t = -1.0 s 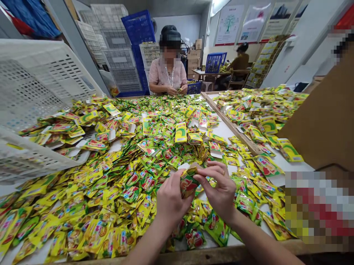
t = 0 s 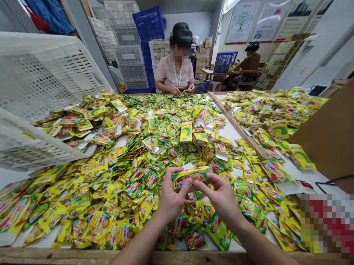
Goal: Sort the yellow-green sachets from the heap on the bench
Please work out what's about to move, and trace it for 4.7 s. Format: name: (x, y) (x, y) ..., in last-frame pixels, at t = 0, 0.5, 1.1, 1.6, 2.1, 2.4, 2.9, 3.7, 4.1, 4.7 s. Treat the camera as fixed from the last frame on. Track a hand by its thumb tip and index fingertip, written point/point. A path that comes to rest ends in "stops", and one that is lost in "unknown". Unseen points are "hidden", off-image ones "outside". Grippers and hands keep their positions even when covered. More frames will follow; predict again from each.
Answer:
yellow-green small carton: (189, 178) (213, 169) hidden hidden hidden hidden hidden hidden hidden hidden
yellow-green small carton: hidden (196, 182) (196, 182) (196, 182) (196, 182) (195, 180) (196, 166) (193, 183) (191, 184) (191, 177)
bunch of yellow-green sachets: hidden hidden hidden (237, 163) (226, 166) (251, 156) (237, 160) (206, 173) (195, 176) hidden
left hand: (190, 179)/(182, 173) (173, 167)/(164, 155) (185, 173)/(183, 164) (212, 158)/(211, 156) (221, 161)/(213, 164) (203, 173)/(185, 163) (197, 178)/(196, 156) (189, 193)/(193, 168) (191, 195)/(191, 169) unknown
right hand: (194, 181)/(194, 180) (221, 163)/(225, 164) (215, 168)/(215, 158) (238, 158)/(240, 156) (232, 160)/(224, 163) (247, 152)/(243, 151) (233, 160)/(233, 155) (204, 179)/(203, 170) (199, 181)/(197, 178) (195, 184)/(190, 180)

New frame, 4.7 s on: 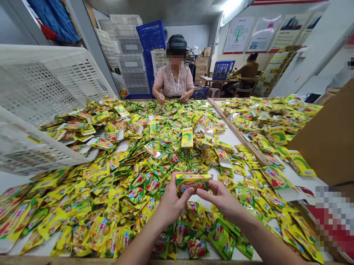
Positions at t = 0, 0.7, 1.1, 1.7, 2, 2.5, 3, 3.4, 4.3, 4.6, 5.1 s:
yellow-green small carton: (192, 183) (261, 122) hidden hidden hidden hidden hidden hidden hidden hidden hidden
yellow-green small carton: (187, 138) (187, 138) (187, 138) (187, 138) (187, 138) (187, 138) (194, 137) (196, 180) (195, 191) (196, 188) (193, 182)
bunch of yellow-green sachets: hidden hidden hidden (230, 171) (216, 178) (225, 173) (229, 174) (237, 171) hidden hidden hidden
right hand: (196, 189)/(191, 185) (260, 128)/(258, 129) (227, 181)/(218, 175) (220, 173)/(219, 169) (215, 176)/(216, 177) (230, 170)/(226, 173) (229, 169)/(227, 173) (237, 173)/(235, 165) (200, 186)/(200, 186) (193, 191)/(194, 194) (200, 186)/(205, 170)

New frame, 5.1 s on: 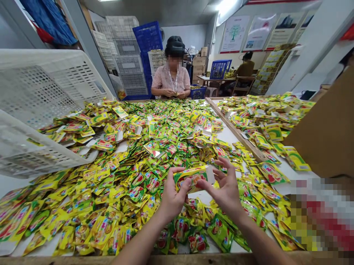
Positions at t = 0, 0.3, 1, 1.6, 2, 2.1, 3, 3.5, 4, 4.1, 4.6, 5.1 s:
yellow-green small carton: (192, 179) (243, 131) hidden hidden hidden hidden hidden hidden hidden hidden hidden hidden
yellow-green small carton: (201, 140) (201, 140) (201, 140) (201, 140) (201, 140) (201, 140) (215, 142) (198, 178) (193, 183) stops
bunch of yellow-green sachets: hidden hidden hidden (211, 168) (205, 175) (212, 175) (222, 168) (228, 164) (212, 177) (209, 175) (199, 178) hidden
left hand: (191, 179)/(186, 173) (174, 168)/(165, 157) (184, 196)/(185, 184) (180, 179)/(184, 177) (204, 175)/(201, 176) (207, 168)/(204, 169) (204, 162)/(207, 149) (201, 186)/(193, 172) (197, 190)/(189, 178) (198, 191)/(189, 180) (198, 192)/(190, 181) (198, 193)/(187, 175)
right hand: (198, 182)/(203, 167) (252, 131)/(252, 129) (192, 171)/(192, 165) (206, 168)/(207, 167) (207, 172)/(205, 177) (213, 171)/(211, 172) unknown

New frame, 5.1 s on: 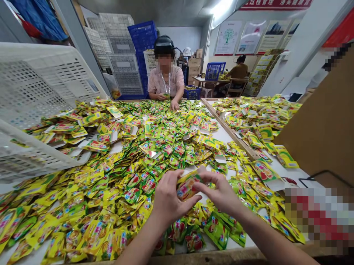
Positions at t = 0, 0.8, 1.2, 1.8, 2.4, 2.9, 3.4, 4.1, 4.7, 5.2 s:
yellow-green small carton: (190, 184) (227, 154) hidden hidden hidden hidden hidden hidden hidden hidden
yellow-green small carton: (210, 144) (210, 144) (210, 144) (210, 144) (210, 144) (210, 144) (215, 143) (195, 167) (185, 182) (187, 184)
bunch of yellow-green sachets: hidden hidden hidden hidden (203, 174) (208, 175) (239, 154) (211, 171) (210, 173) (196, 178)
left hand: (195, 191)/(184, 174) (188, 184)/(177, 167) (187, 187)/(182, 173) (190, 163)/(196, 158) (204, 168)/(200, 170) (204, 173)/(200, 176) (209, 147)/(213, 142) (205, 169)/(194, 155) (189, 187)/(181, 176) (191, 189)/(181, 177)
right hand: (191, 184)/(191, 187) (234, 148)/(233, 145) (208, 157)/(203, 152) (204, 163)/(202, 166) (212, 177)/(214, 172) (214, 173)/(208, 177) (242, 155)/(236, 161) (213, 178)/(203, 172) (215, 176)/(209, 169) (199, 177)/(192, 175)

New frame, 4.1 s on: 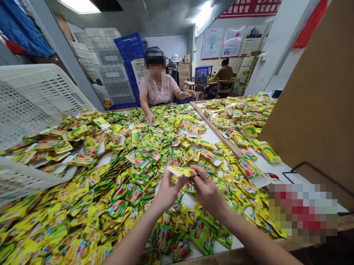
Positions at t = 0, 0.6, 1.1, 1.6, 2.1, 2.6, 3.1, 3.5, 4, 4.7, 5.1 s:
yellow-green small carton: (181, 172) (173, 188) (174, 190) (171, 192) (169, 189) (169, 180) (171, 182) (173, 183) (254, 98) hidden hidden
bunch of yellow-green sachets: (193, 174) (185, 179) (175, 184) (167, 182) hidden hidden hidden hidden hidden hidden hidden
bunch of yellow-green sachets: hidden hidden hidden hidden hidden hidden hidden hidden hidden (186, 164) (176, 190)
left hand: (185, 174)/(178, 160) (173, 193)/(165, 183) (174, 195)/(165, 184) (176, 198)/(166, 187) (171, 194)/(163, 183) (165, 186)/(157, 173) (165, 189)/(161, 187) (165, 185)/(162, 185) (166, 185)/(163, 174) (170, 185)/(166, 176) (180, 198)/(177, 199)
right hand: (195, 181)/(186, 177) (190, 181)/(183, 174) (178, 183)/(172, 181) (168, 182)/(170, 178) (166, 191)/(163, 188) (170, 179)/(171, 178) (168, 186)/(167, 183) (171, 187)/(184, 165) (246, 109)/(249, 109) (182, 165)/(184, 163) (179, 192)/(179, 192)

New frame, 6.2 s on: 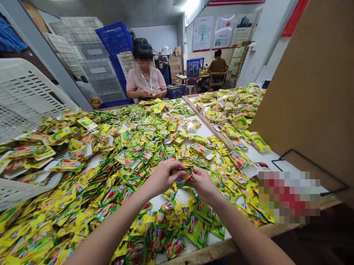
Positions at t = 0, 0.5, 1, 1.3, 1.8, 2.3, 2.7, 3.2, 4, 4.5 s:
yellow-green small carton: (202, 151) (202, 151) (202, 151) (178, 168) (169, 187) (164, 184) (164, 182) (163, 176) (160, 181) hidden
bunch of yellow-green sachets: (186, 173) (198, 164) (222, 151) (209, 155) (180, 173) (169, 175) hidden hidden hidden hidden
left hand: (187, 173)/(188, 175) (193, 155)/(192, 160) (196, 158)/(200, 150) (178, 176)/(173, 161) (171, 191)/(165, 180) (166, 188)/(160, 178) (168, 187)/(161, 176) (168, 182)/(156, 167) (158, 179)/(154, 177) (154, 177)/(145, 166)
right hand: (184, 170)/(183, 174) (197, 164)/(195, 164) (221, 148)/(220, 148) (205, 156)/(208, 152) (176, 178)/(183, 178) (173, 178)/(169, 180) (168, 174)/(170, 174) (167, 174)/(167, 173) (164, 183)/(167, 182) (209, 142)/(210, 141)

